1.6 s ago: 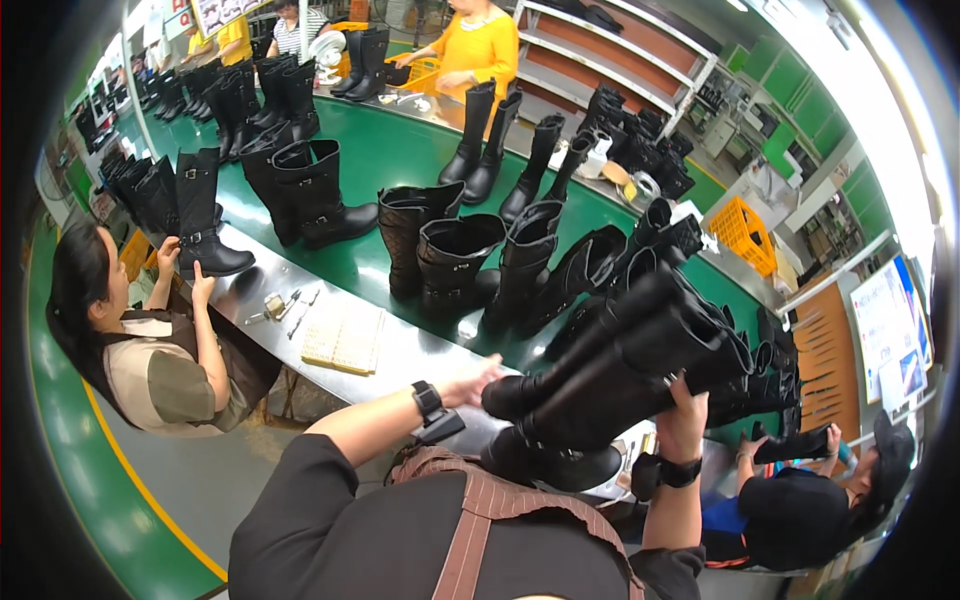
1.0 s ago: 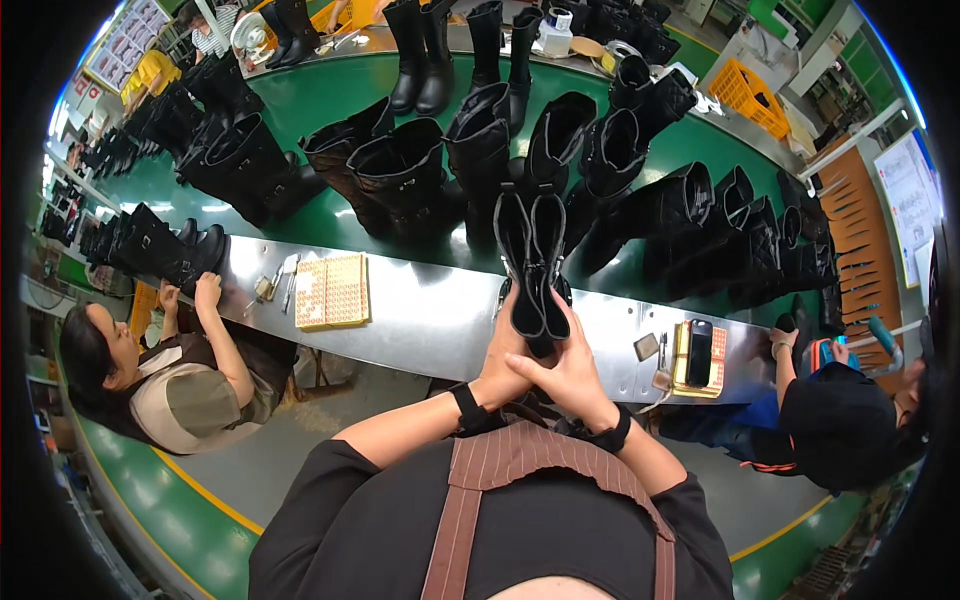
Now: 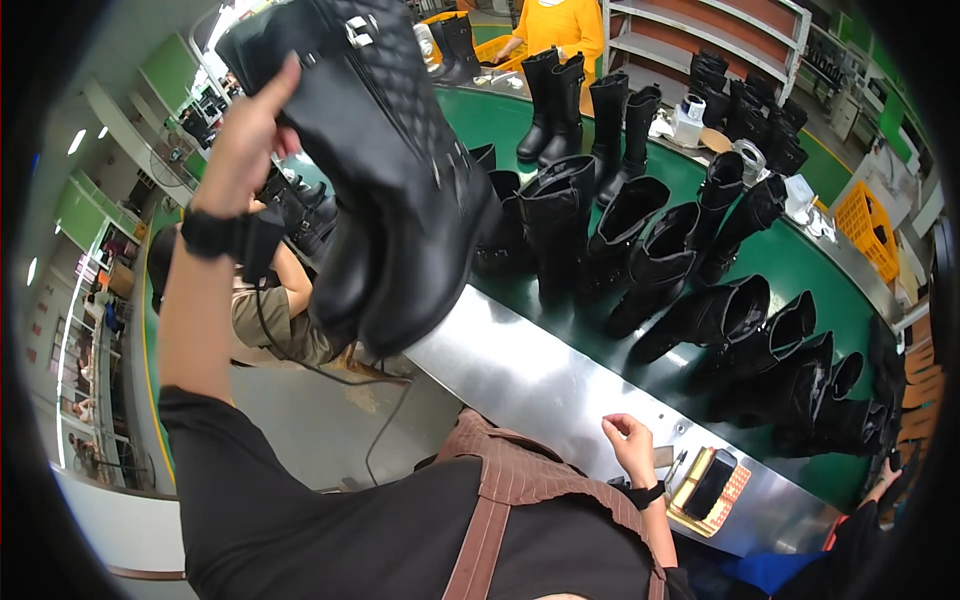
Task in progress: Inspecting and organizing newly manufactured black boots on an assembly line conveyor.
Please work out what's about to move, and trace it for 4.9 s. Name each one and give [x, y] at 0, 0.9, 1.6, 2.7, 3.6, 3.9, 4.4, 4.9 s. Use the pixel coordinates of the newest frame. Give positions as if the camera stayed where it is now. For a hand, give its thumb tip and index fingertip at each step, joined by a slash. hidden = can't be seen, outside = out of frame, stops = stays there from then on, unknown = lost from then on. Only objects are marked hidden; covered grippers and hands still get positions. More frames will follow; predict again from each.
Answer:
pair of black boots: [382, 180] [481, 93] [491, 102] stops
black quilted boot: [717, 195] [717, 195] [717, 195] [717, 195] [717, 195] [714, 197] [795, 165] [734, 270]
black quilted boot: [747, 222] [747, 222] [747, 222] [747, 222] [747, 222] [729, 219] [795, 212] [757, 297]
left hand: [298, 59]/[300, 113] [481, 85]/[474, 63] [487, 88]/[474, 86] [487, 336]/[482, 324] [461, 356]/[455, 353] [479, 346]/[472, 341] [483, 349]/[479, 341] [511, 364]/[512, 357]
right hand: [605, 424]/[606, 421] [569, 420]/[571, 421] [562, 413]/[570, 416] [697, 481]/[701, 459] [721, 174]/[756, 163] [702, 208]/[729, 200] [848, 155]/[874, 159] unknown

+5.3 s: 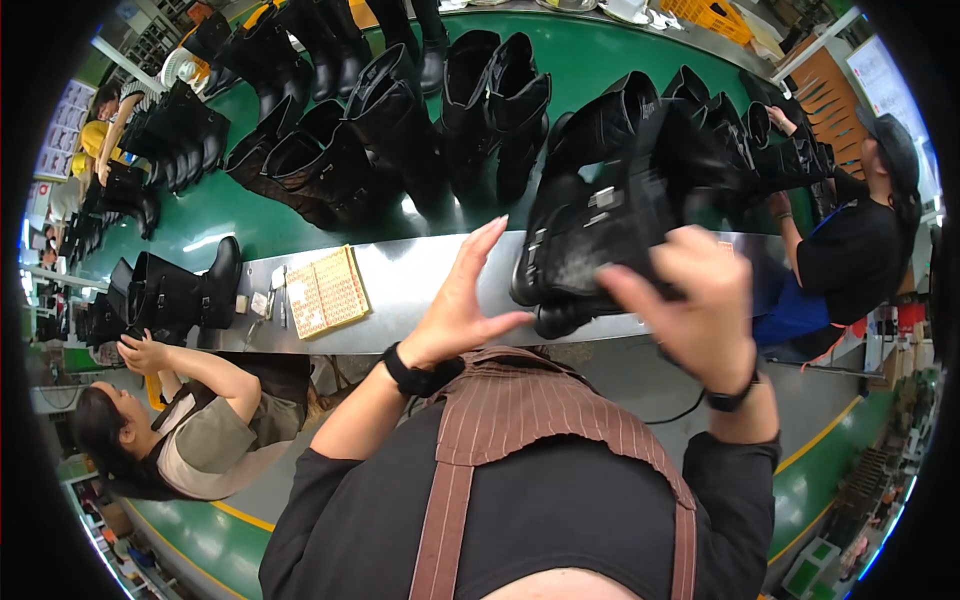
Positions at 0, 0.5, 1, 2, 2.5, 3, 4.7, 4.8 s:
black quilted boot: [593, 240] [531, 269] [528, 266] [514, 324] [536, 310] [524, 313] [433, 288] [438, 289]
black quilted boot: [660, 210] [602, 239] [665, 261] [702, 267] [691, 263] stops
left hand: [519, 313]/[495, 228] [522, 334]/[501, 287] [483, 314]/[465, 309] [501, 409]/[526, 386] [495, 406]/[522, 383] [516, 411]/[525, 384] [485, 338]/[472, 329] [487, 338]/[472, 327]
right hand: [621, 283]/[661, 281] [638, 306]/[636, 266] [716, 309]/[716, 297] [747, 310]/[753, 289] [780, 471]/[787, 458] [799, 423]/[824, 400] [485, 316]/[483, 325] [486, 317]/[484, 326]

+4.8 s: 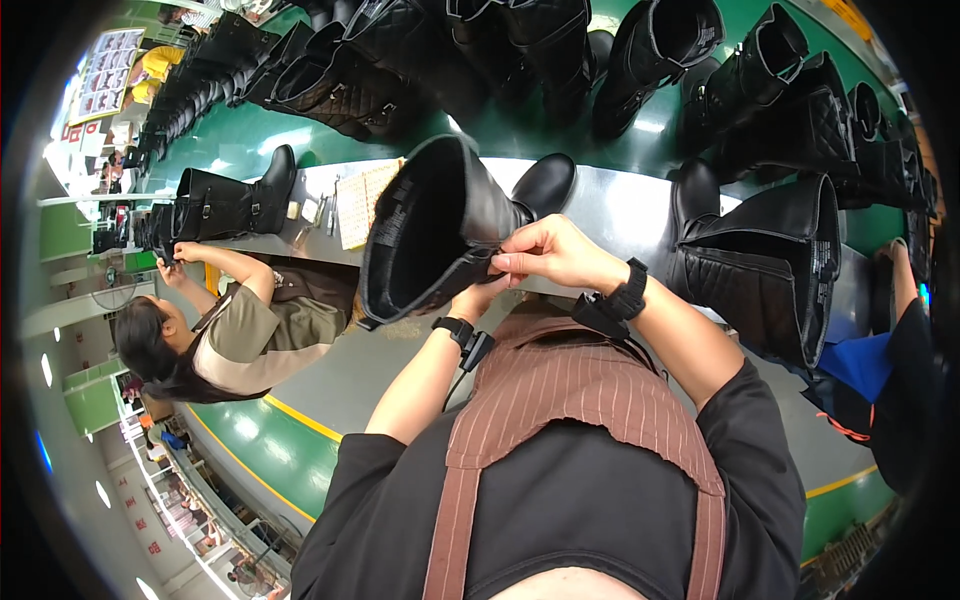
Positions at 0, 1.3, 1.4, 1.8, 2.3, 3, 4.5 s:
black quilted boot: [450, 225] [453, 226] [450, 227] [465, 212] [487, 193] stops
left hand: [520, 278]/[509, 264] [470, 304]/[415, 267] [508, 296]/[477, 268] [515, 271]/[496, 269] [616, 261]/[607, 249] [693, 237]/[703, 210] [715, 280]/[696, 301]
right hand: [500, 263]/[499, 272] [496, 258]/[496, 265] [494, 263]/[498, 272] [543, 325]/[544, 314] [767, 360]/[791, 323] [763, 372]/[771, 369] [669, 293]/[687, 277]

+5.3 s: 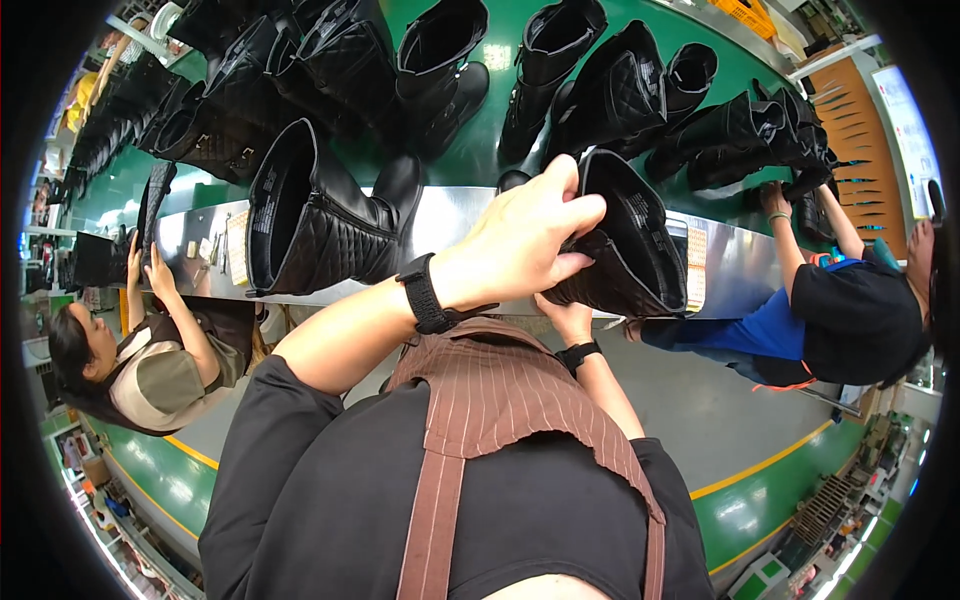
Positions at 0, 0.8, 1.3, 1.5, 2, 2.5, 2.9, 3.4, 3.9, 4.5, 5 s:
black quilted boot: [322, 213] [322, 213] [322, 213] [322, 213] [311, 239] [228, 278] [259, 298] [384, 283] [381, 247] [512, 347] [212, 266]
black quilted boot: [622, 240] [604, 235] [597, 240] [598, 242] [580, 228] [618, 247] [402, 266] [591, 223] [651, 304] [476, 304] [369, 302]
left hand: [568, 255]/[598, 219] [580, 260]/[557, 294] [515, 302]/[497, 307] [387, 323]/[364, 318] [392, 284]/[393, 264] [350, 310]/[361, 280] [374, 269]/[406, 254] [358, 274]/[380, 231] [423, 283]/[374, 187] [399, 218]/[449, 231] [351, 230]/[389, 227]
right hand: [532, 296]/[560, 267] [531, 299]/[552, 267] [534, 306]/[546, 277] [541, 299]/[544, 283] [516, 297]/[519, 278] [500, 303]/[507, 264] [411, 298]/[445, 186] [468, 241]/[493, 162] [466, 220]/[495, 171] [483, 219]/[512, 177] [457, 199]/[488, 160]

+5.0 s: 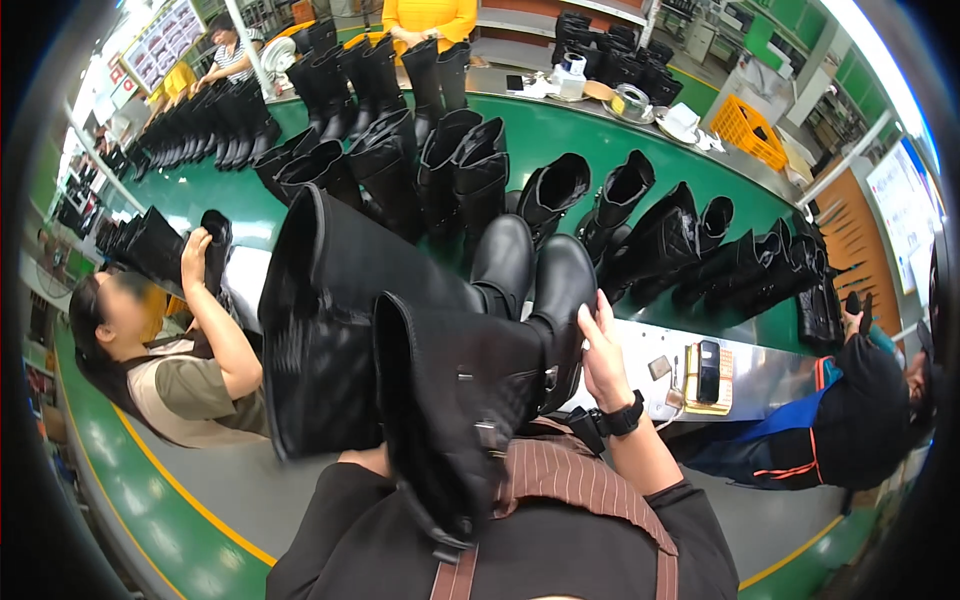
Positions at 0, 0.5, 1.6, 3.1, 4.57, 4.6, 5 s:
black quilted boot: [367, 307] [334, 221] [519, 221] [512, 201] [638, 258] [643, 267] [653, 301]
black quilted boot: [480, 382] [455, 315] [600, 233] [637, 218] [684, 339] [688, 350] [692, 375]
left hand: [475, 320]/[507, 325] [425, 322]/[457, 316] [463, 309]/[502, 308] [468, 308]/[491, 292] [513, 286]/[545, 293] [516, 286]/[547, 295] [559, 297]/[588, 314]
right hand: [581, 309]/[593, 286] [572, 334]/[542, 332] [631, 339]/[598, 324] [648, 348]/[625, 328] [680, 300]/[719, 251] [697, 292]/[736, 240] [777, 235]/[763, 172]

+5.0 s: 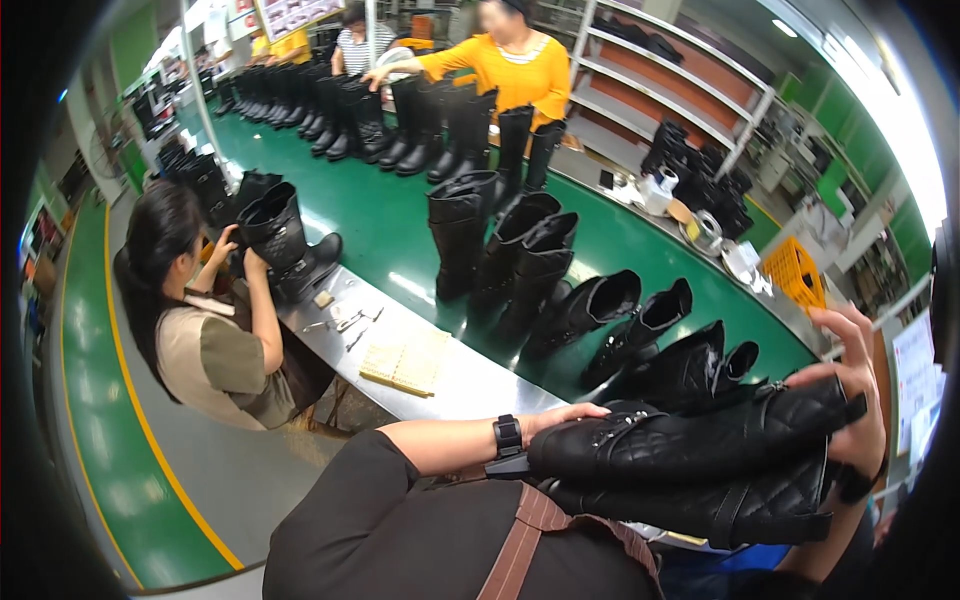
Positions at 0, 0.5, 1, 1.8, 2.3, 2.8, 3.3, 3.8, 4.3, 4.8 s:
black quilted boot: [690, 442] [739, 175] [637, 215] [627, 230] [627, 230] [627, 230] [627, 230] [627, 230] hidden hidden
black quilted boot: [698, 505] [708, 242] [653, 225] [650, 233] [650, 233] [650, 233] [650, 233] [650, 233] hidden hidden
black quilted boot: [537, 273] [537, 273] [537, 273] [537, 273] [537, 273] [559, 266] [568, 343] [504, 364] [533, 425] [530, 441]
black quilted boot: [585, 315] [585, 315] [585, 315] [585, 315] [585, 315] [592, 304] [613, 365] [612, 437] [660, 482] [674, 481]
left hand: [606, 412]/[625, 433] [504, 367]/[512, 380] [449, 388]/[459, 401] [512, 310]/[492, 275] [567, 305]/[559, 258] [575, 333]/[580, 290] [591, 409]/[590, 387] [519, 423]/[518, 406] [521, 489]/[562, 479] [495, 501]/[541, 498]
right hand: [801, 419]/[810, 370] [838, 143]/[838, 147] [671, 183]/[685, 169] [734, 203]/[737, 203] [743, 462]/[746, 452] [671, 518]/[675, 509] [625, 466]/[650, 424] [638, 449]/[647, 447] [712, 503]/[714, 494] [587, 423]/[595, 410]

